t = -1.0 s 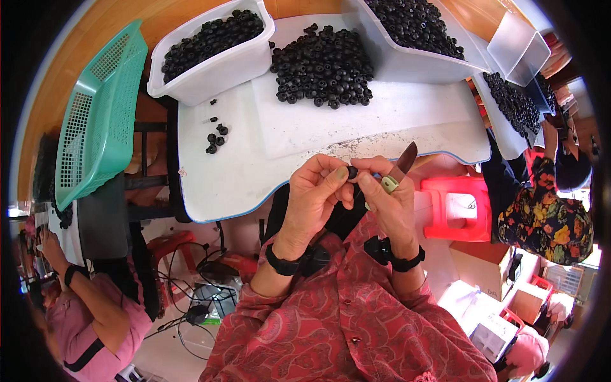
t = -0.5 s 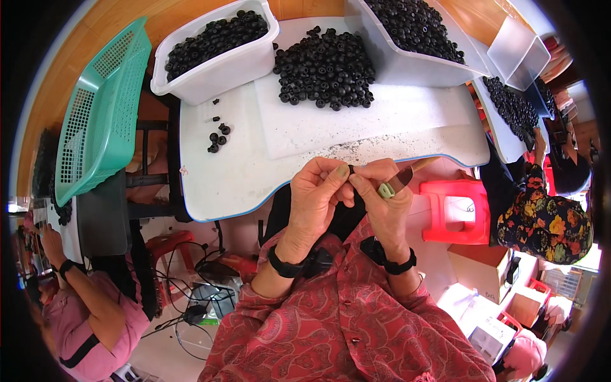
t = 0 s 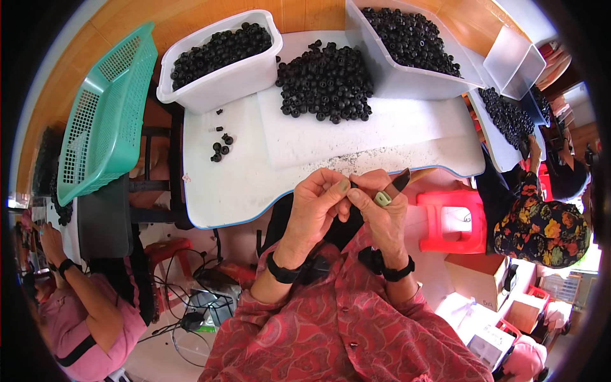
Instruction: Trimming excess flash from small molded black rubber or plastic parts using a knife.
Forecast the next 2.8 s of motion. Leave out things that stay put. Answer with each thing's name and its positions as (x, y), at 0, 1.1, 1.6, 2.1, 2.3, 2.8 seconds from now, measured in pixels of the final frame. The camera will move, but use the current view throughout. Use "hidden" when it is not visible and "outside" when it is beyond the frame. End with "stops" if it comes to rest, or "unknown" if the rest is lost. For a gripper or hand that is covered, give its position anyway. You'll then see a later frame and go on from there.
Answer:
small knife with pale green handle: (389, 194) (391, 190) (375, 201) (357, 196) (358, 197) (382, 189)

